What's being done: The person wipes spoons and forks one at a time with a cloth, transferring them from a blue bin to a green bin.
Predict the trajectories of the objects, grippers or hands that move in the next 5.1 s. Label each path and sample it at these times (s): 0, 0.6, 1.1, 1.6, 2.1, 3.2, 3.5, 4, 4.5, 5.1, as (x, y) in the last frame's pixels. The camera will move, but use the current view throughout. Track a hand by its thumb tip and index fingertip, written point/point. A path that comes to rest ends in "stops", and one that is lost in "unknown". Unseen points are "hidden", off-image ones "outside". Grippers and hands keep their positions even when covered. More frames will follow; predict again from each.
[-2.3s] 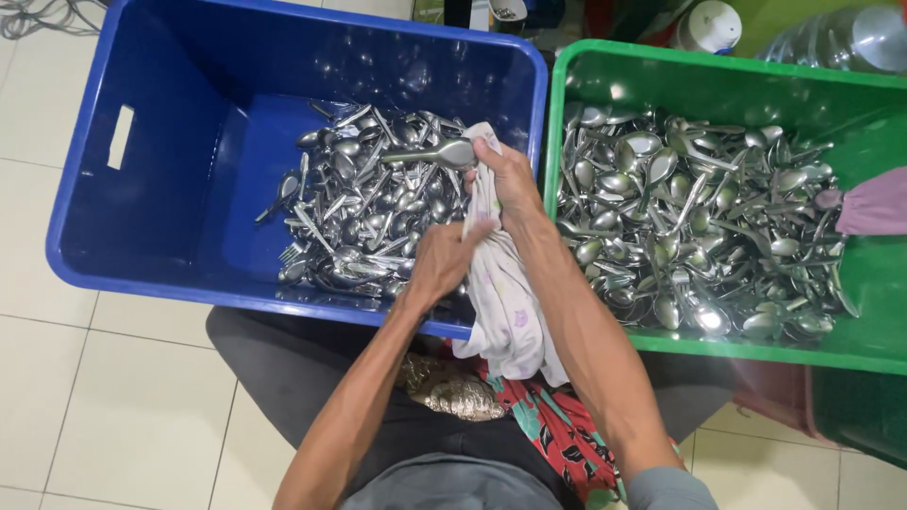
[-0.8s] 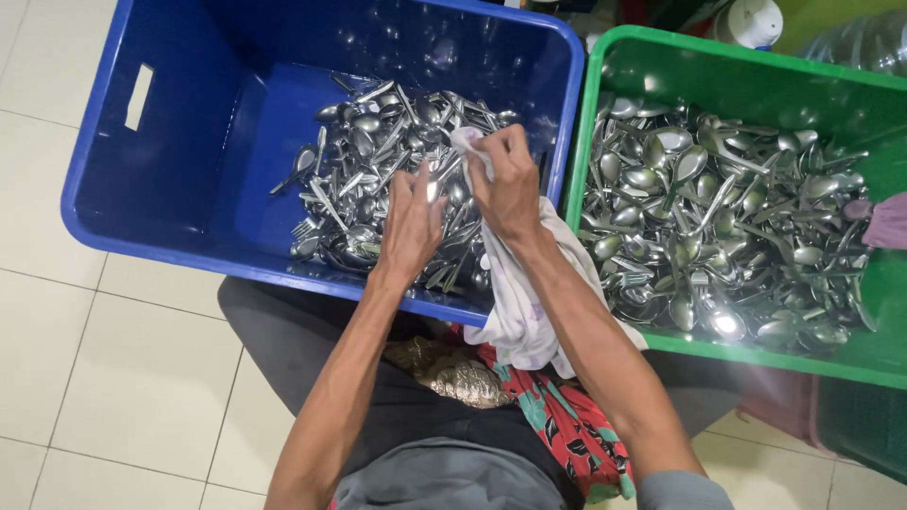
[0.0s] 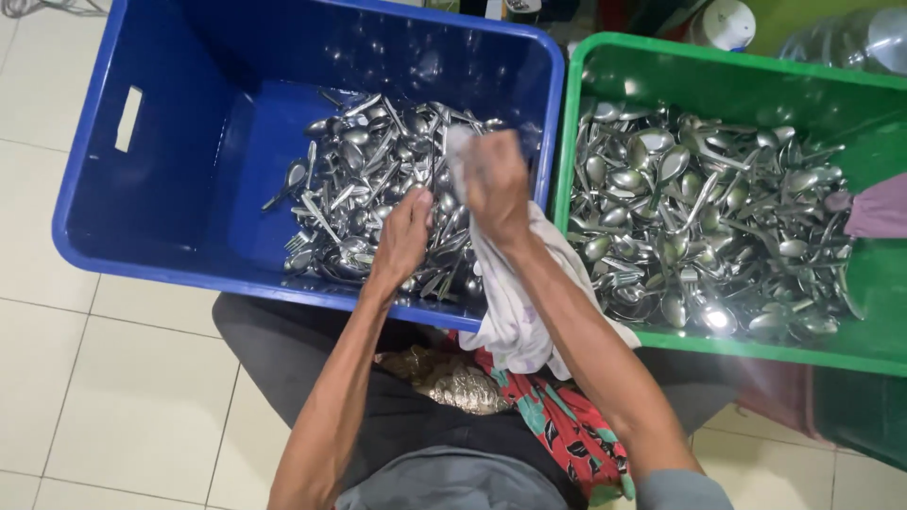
metal spoon: (441, 173) (453, 185) (448, 149) (451, 156) (424, 130) (433, 176) (440, 171) (395, 180) (432, 180) (410, 179)
left hand: (427, 194)/(433, 204) (459, 213)/(449, 201) (430, 151)/(448, 150) (434, 151)/(461, 172) (410, 139)/(435, 140) (418, 140)/(434, 166) (427, 159)/(427, 188) (356, 135)/(385, 136) (420, 151)/(445, 177) (372, 132)/(406, 145)
right hand: (475, 147)/(477, 143) (454, 157)/(451, 156) (485, 145)/(489, 137) (485, 138)/(491, 133) (428, 196)/(418, 180) (436, 168)/(440, 155) (484, 137)/(485, 136) (424, 202)/(428, 197) (441, 164)/(445, 157) (425, 192)/(428, 186)

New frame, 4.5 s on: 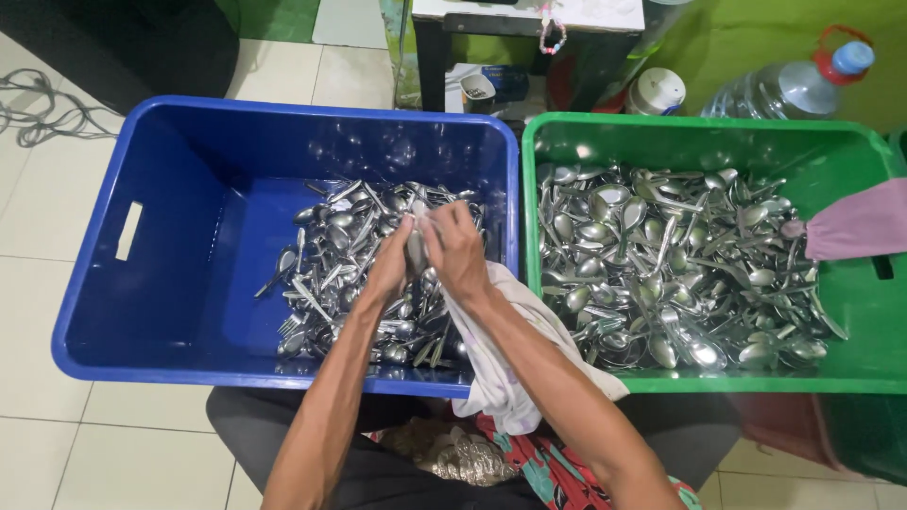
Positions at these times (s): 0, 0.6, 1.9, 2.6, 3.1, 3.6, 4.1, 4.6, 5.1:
white patterned cloth: (506, 354) (506, 355) (480, 325) (473, 324) (483, 318) (484, 328) (478, 329) (509, 309) (506, 309)
metal spoon: (415, 244) (394, 245) hidden hidden hidden hidden hidden hidden hidden
left hand: (403, 219)/(429, 238) (357, 206)/(389, 214) (385, 226)/(386, 216) (397, 251)/(406, 239) (444, 278)/(423, 261) (416, 254)/(421, 272) (415, 219)/(419, 234) (503, 318)/(495, 313) (414, 250)/(407, 251)
right hand: (421, 229)/(424, 223) (409, 256)/(411, 250) (414, 232)/(418, 239) (450, 243)/(433, 249) (454, 232)/(437, 224) (445, 216)/(433, 210) (433, 286)/(418, 271) (487, 188)/(466, 205) (518, 189)/(494, 199)

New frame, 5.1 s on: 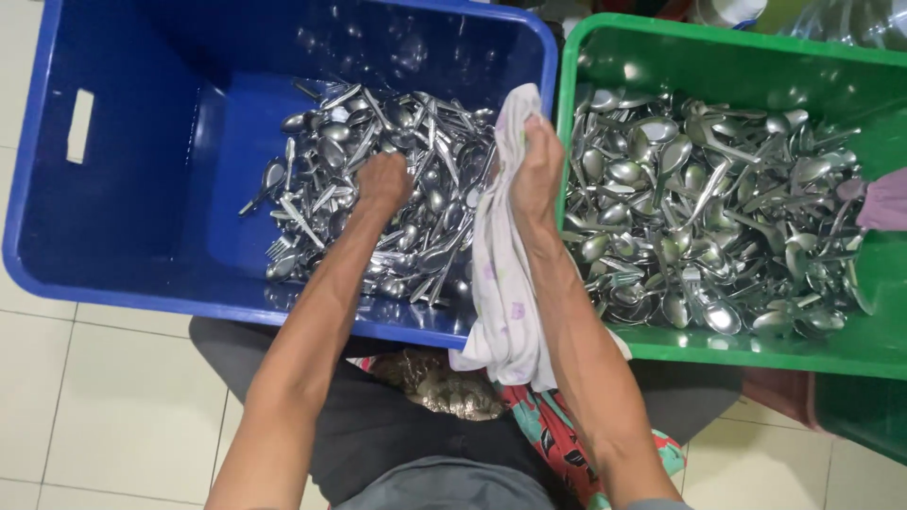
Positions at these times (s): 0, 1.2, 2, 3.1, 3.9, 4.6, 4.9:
white patterned cloth: (505, 262) (490, 285) (502, 299) (501, 306) (503, 300) (494, 293) (501, 302)
metal spoon: hidden (364, 146) (403, 177) (396, 183) (407, 183) (410, 188) (413, 161)
left hand: (408, 178)/(399, 177) (353, 190)/(364, 193) (384, 199)/(392, 226) (385, 199)/(393, 227) (383, 199)/(392, 230) (397, 215)/(409, 211) (390, 208)/(401, 224)
right hand: (536, 119)/(505, 129) (465, 137)/(475, 137) (427, 142)/(430, 145) (408, 173)/(409, 171) (426, 150)/(432, 154) (433, 144)/(437, 140) (402, 186)/(396, 185)

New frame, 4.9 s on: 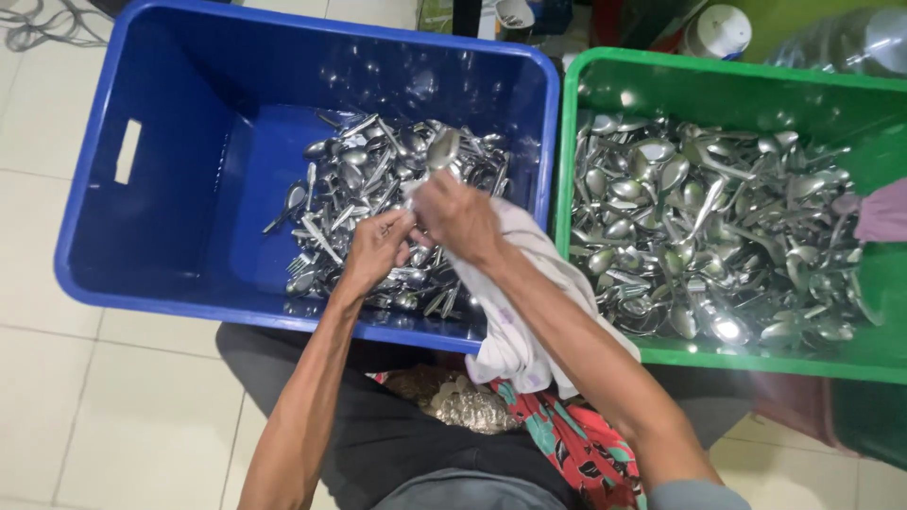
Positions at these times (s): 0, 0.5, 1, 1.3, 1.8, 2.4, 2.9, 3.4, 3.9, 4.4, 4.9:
white patterned cloth: (517, 305) (509, 297) (517, 300) (512, 300) (510, 295) (511, 292) (511, 298) (500, 284) (499, 293) stops
metal spoon: (432, 173) (427, 190) (419, 191) (420, 193) (424, 193) (433, 190) (412, 200) (390, 234) (438, 221) (463, 165) (473, 174)
left hand: (411, 217)/(421, 232) (391, 205)/(408, 217) (399, 204)/(403, 220) (397, 205)/(402, 217) (398, 210)/(404, 220) (397, 209)/(401, 215) (397, 208)/(399, 217) (367, 175)/(348, 200) (423, 161)/(413, 187) (427, 174)/(447, 198) (450, 195)/(474, 216)
right hand: (423, 196)/(417, 195) (457, 156)/(456, 154) (442, 169)/(437, 168) (438, 164)/(443, 167) (461, 145)/(459, 144) (481, 144)/(478, 144) (423, 190)/(424, 187) (468, 163)/(474, 166) (452, 172)/(441, 185) (473, 154)/(456, 158) (482, 158)/(468, 156)

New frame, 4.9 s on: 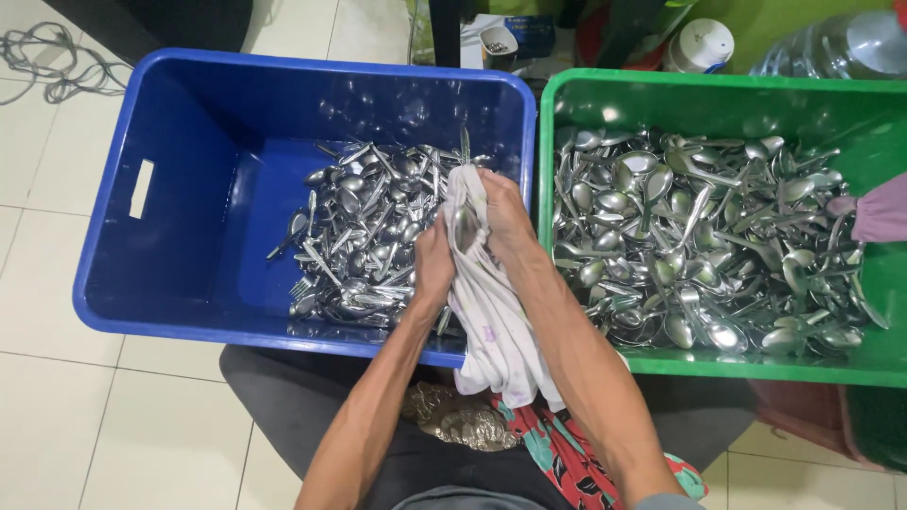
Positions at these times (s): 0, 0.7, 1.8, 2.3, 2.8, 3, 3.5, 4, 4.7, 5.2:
metal spoon: (465, 191) (457, 172) (419, 212) (401, 207) (376, 201) (377, 192) (411, 155) (331, 158) (401, 211) (425, 246)
left hand: (444, 212)/(469, 231) (455, 226)/(438, 211) (403, 221)/(403, 222) (383, 173)/(389, 193) (332, 149)/(341, 174) (323, 143)/(350, 170) (451, 240)/(444, 267) (341, 172)/(364, 172) (388, 231)/(410, 237) (410, 264)/(422, 277)
right hand: (472, 176)/(459, 174) (465, 177)/(457, 186) (476, 179)/(461, 178) (411, 218)/(404, 212) (408, 227)/(409, 243) (420, 215)/(414, 229) (449, 182)/(447, 198) (417, 219)/(423, 234) (441, 194)/(436, 183) (454, 162)/(456, 169)

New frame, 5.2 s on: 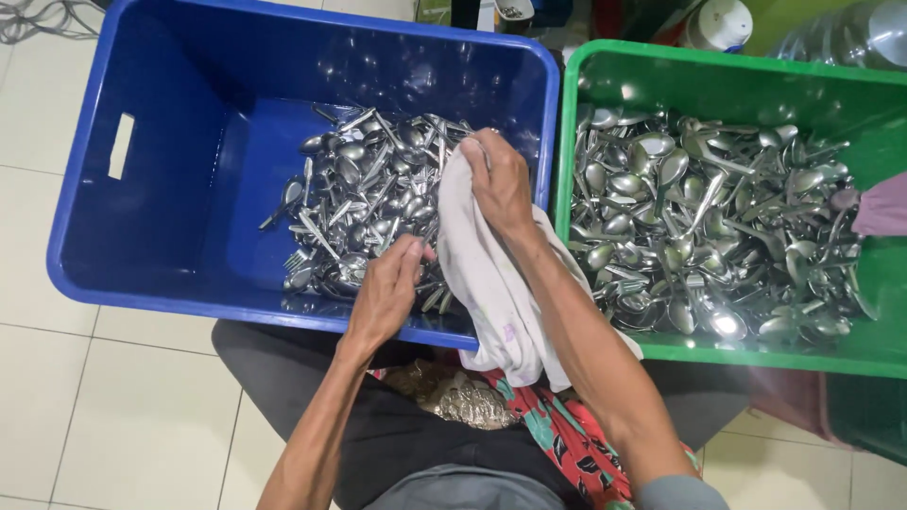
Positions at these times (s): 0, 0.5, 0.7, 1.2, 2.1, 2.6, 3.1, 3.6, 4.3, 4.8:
white patterned cloth: (499, 283) (512, 292) (532, 293) (498, 285) (504, 312) (503, 316) (512, 310) (522, 308) (514, 312) (594, 298)
metal spoon: (432, 227) (412, 213) (420, 230) (432, 206) (418, 226) (392, 210) (415, 200) (429, 235) hidden hidden
left hand: (416, 245)/(427, 259) (403, 241)/(401, 239) (419, 243)/(417, 237) (422, 234)/(430, 242) (392, 181)/(412, 197) (349, 151)/(373, 157) (401, 211)/(419, 224) (425, 252)/(428, 248) (459, 174)/(450, 142) (494, 352)/(497, 315)
right hand: (467, 140)/(467, 147) (466, 189)/(484, 171) (434, 233)/(425, 208) (483, 178)/(460, 168) (422, 239)/(418, 234) (414, 248)/(417, 242) (455, 215)/(457, 195) (433, 216)/(439, 213) (440, 224)/(447, 197) (664, 232)/(683, 201)

